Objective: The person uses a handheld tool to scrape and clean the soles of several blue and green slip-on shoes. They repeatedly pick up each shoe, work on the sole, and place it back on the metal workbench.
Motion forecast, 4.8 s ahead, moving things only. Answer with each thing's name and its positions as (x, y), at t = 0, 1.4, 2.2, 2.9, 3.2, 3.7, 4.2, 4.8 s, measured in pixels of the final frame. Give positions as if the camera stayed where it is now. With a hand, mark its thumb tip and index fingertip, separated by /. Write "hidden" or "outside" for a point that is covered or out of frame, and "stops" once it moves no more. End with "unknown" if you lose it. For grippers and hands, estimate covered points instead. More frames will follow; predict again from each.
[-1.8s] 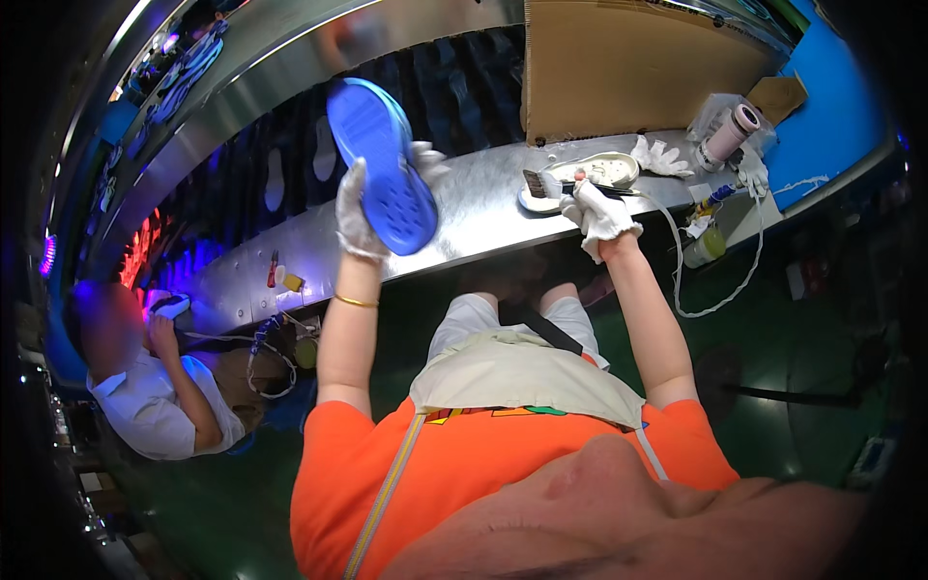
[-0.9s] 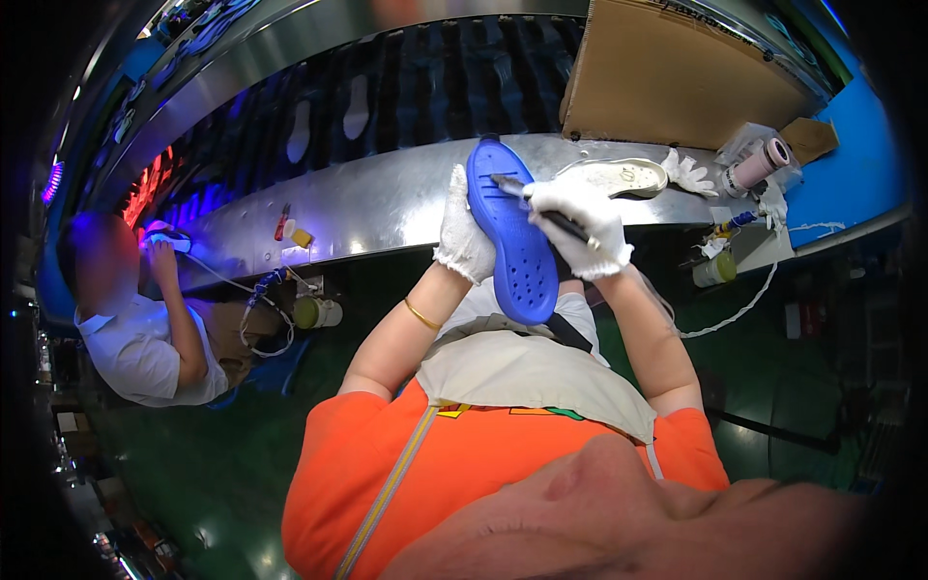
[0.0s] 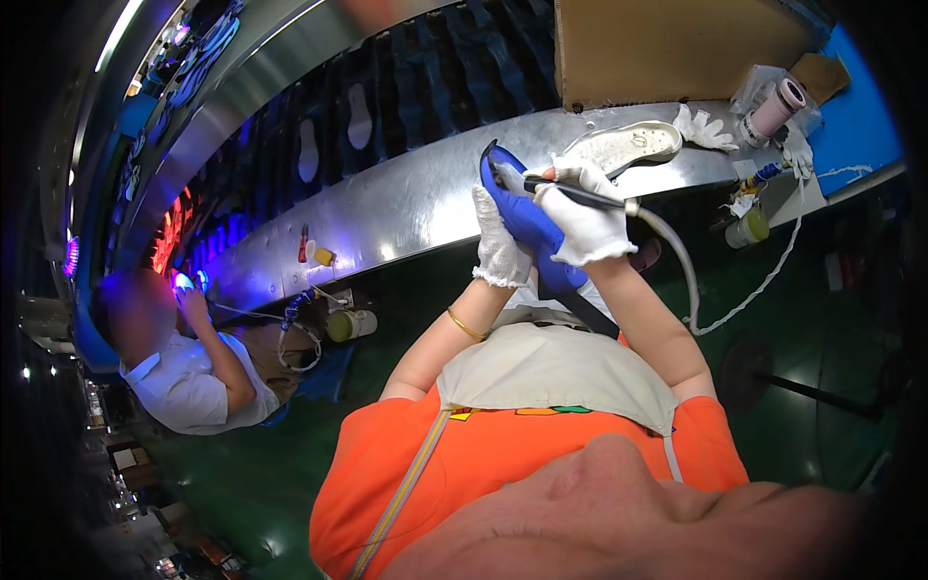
blue shoe sole: (531, 222) (521, 213) (442, 163) (463, 175) (464, 173) (539, 180) (532, 182) (523, 188)
black-handled brush with hose: (563, 190) (578, 238) (555, 212) (572, 233) (564, 239) (572, 271) (572, 244) (585, 239)
left hand: (468, 188)/(520, 167) (469, 201)/(533, 202) (381, 186)/(476, 126) (393, 201)/(513, 144) (392, 202)/(515, 146) (489, 158)/(565, 164) (520, 131)/(559, 158) (522, 135)/(554, 163)
right hand: (540, 195)/(547, 174) (567, 238)/(569, 228) (550, 207)/(549, 202) (571, 228)/(571, 221) (573, 237)/(557, 223) (572, 277)/(570, 270) (568, 254)/(559, 241) (580, 254)/(576, 245)

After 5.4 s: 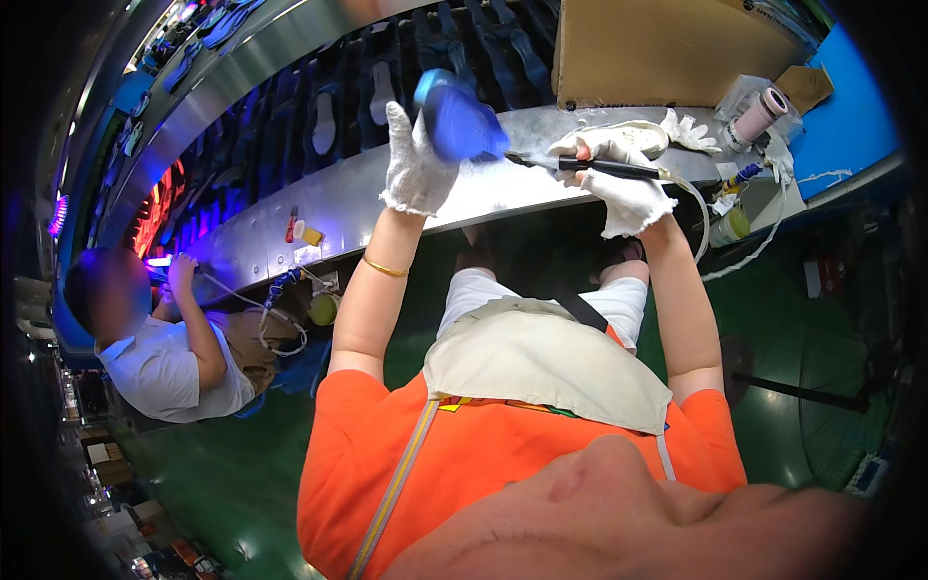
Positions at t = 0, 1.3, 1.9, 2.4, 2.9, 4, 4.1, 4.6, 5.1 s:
blue shoe sole: (460, 122) (509, 176) (499, 160) (501, 134) (488, 126) (500, 118) (511, 121) (539, 160) (540, 178)
black-handled brush with hose: (583, 165) (557, 193) (567, 181) (564, 187) (544, 215) (556, 214) (563, 197) (559, 197) (573, 194)
left hand: (383, 106)/(454, 88) (462, 147)/(515, 140) (441, 142)/(500, 128) (441, 150)/(512, 128) (433, 145)/(491, 121) (452, 110)/(512, 109) (460, 108)/(522, 112) (518, 123)/(543, 144) (537, 140)/(555, 168)
right hand: (579, 176)/(577, 158) (542, 197)/(544, 180) (554, 183)/(550, 175) (549, 188)/(554, 181) (530, 218)/(528, 206) (552, 220)/(553, 209) (552, 205)/(552, 194) (553, 211)/(548, 203) (570, 209)/(557, 198)

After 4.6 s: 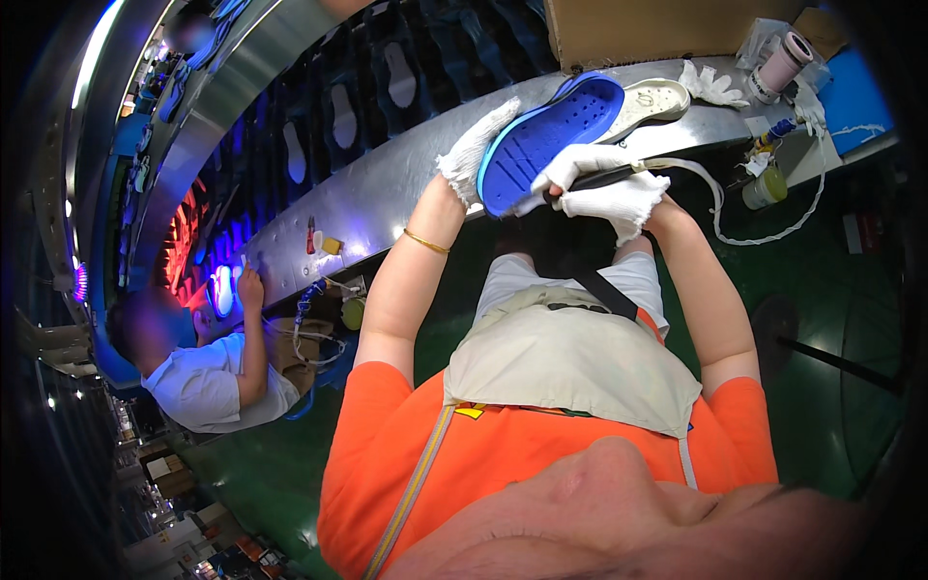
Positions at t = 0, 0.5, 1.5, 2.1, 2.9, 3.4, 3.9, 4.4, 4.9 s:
blue shoe sole: (547, 142) (549, 164) (524, 133) (527, 146) outside hidden hidden hidden hidden
black-handled brush with hose: (570, 187) (586, 179) (576, 184) (593, 145) (629, 126) (592, 184) (624, 202) (632, 207) (620, 210)
left hand: (516, 105)/(548, 123) (539, 122)/(565, 150) (492, 138)/(544, 124) (480, 136)/(536, 128) outside (514, 100)/(520, 88) (579, 124)/(592, 104) (610, 172)/(617, 135) (609, 161)/(625, 147)
right hand: (565, 204)/(558, 195) (584, 197)/(570, 185) (559, 188)/(553, 183) (584, 157)/(579, 144) (623, 135)/(624, 114) (589, 200)/(585, 117) (646, 211)/(591, 120) (654, 210)/(589, 131) (641, 209)/(573, 136)

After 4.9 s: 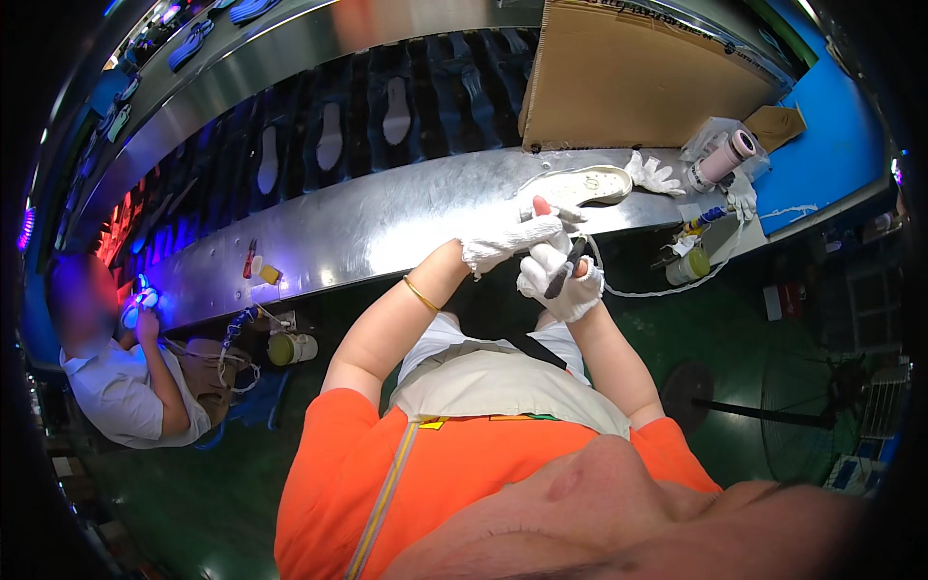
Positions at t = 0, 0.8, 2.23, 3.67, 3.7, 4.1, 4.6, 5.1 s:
blue shoe sole: hidden hidden (290, 62) (497, 260) (498, 261) (488, 264) (480, 280) (484, 270)
black-handled brush with hose: (566, 268) (543, 251) (576, 236) (535, 222) (532, 223) (526, 260) (530, 283) (531, 303)
left hand: (559, 227)/(572, 217) (519, 202)/(527, 180) (280, 75)/(289, 65) (441, 224)/(497, 210) (444, 224)/(499, 210) (432, 229)/(478, 219) (423, 230)/(479, 229) (435, 248)/(509, 257)
right hand: (587, 267)/(531, 201) (571, 249)/(527, 196) (572, 237)/(574, 225) (516, 231)/(522, 215) (514, 232)/(520, 215) (507, 267)/(515, 249) (513, 293)/(519, 277) (518, 305)/(523, 297)

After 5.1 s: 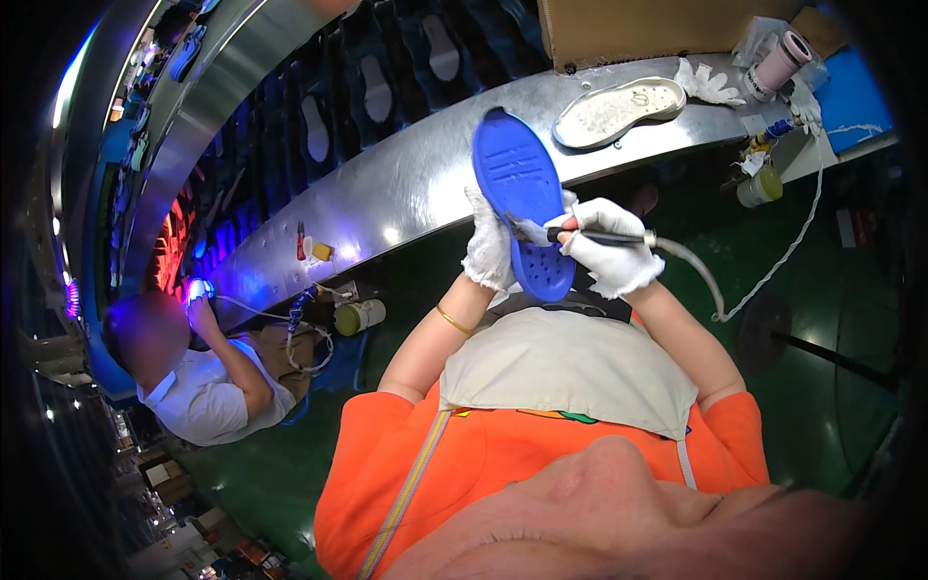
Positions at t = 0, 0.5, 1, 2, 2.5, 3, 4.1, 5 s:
blue shoe sole: (523, 203) (465, 147) (458, 119) (524, 145) (498, 143) (482, 181) (489, 175) (485, 132)
black-handled brush with hose: (579, 235) (570, 203) (563, 204) (570, 181) (575, 180) (579, 165) (561, 226) (563, 211)
left hand: (465, 187)/(551, 185) (404, 161)/(478, 112) (376, 143)/(493, 86) (500, 81)/(549, 114) (470, 87)/(526, 113) (444, 148)/(489, 138) (427, 156)/(491, 129) (427, 163)/(490, 127)
right hand: (564, 237)/(568, 229) (555, 204)/(554, 196) (556, 200)/(552, 193) (558, 197)/(556, 187) (568, 191)/(563, 182) (569, 169)/(570, 153) (540, 233)/(537, 220) (547, 220)/(547, 209)

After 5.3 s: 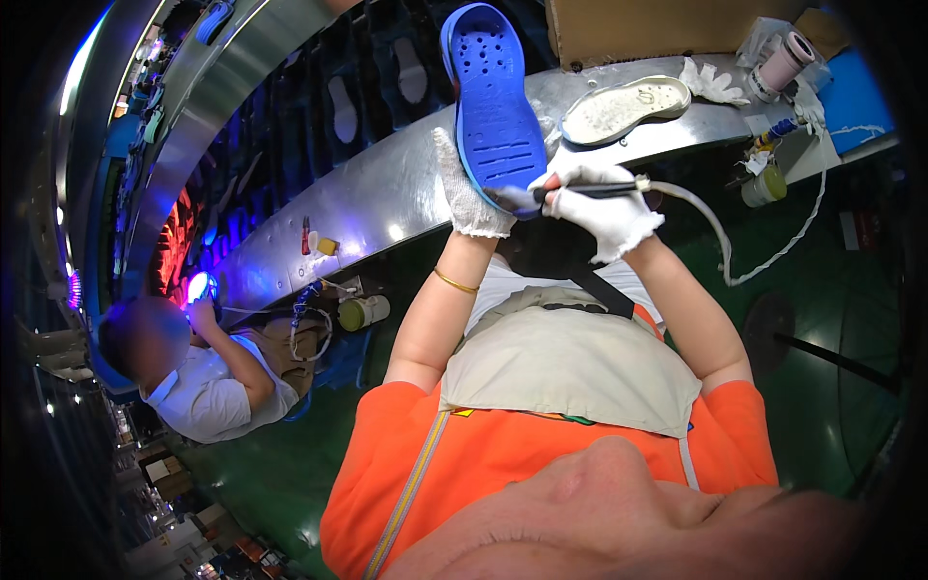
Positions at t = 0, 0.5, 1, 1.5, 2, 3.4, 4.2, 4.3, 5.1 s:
blue shoe sole: (493, 110) (506, 100) (512, 97) (548, 117) (560, 161) (536, 144) (524, 139) (512, 133) (514, 143)
black-handled brush with hose: (564, 193) (567, 197) (572, 208) (567, 190) (589, 185) (579, 134) (589, 140) (597, 181) (602, 177)
left hand: (436, 139)/(495, 108) (442, 109)/(506, 90) (442, 102)/(517, 85) (498, 91)/(553, 100) (543, 120)/(566, 139) (496, 140)/(547, 123) (465, 135)/(526, 124) (458, 129)/(516, 116) (474, 120)/(518, 116)
right hand: (552, 205)/(549, 191) (555, 210)/(553, 197) (561, 214)/(555, 205) (558, 206)/(554, 192) (585, 206)/(572, 189) (557, 133)/(558, 127) (585, 156)/(578, 142) (589, 184)/(581, 173) (597, 185)/(588, 170)

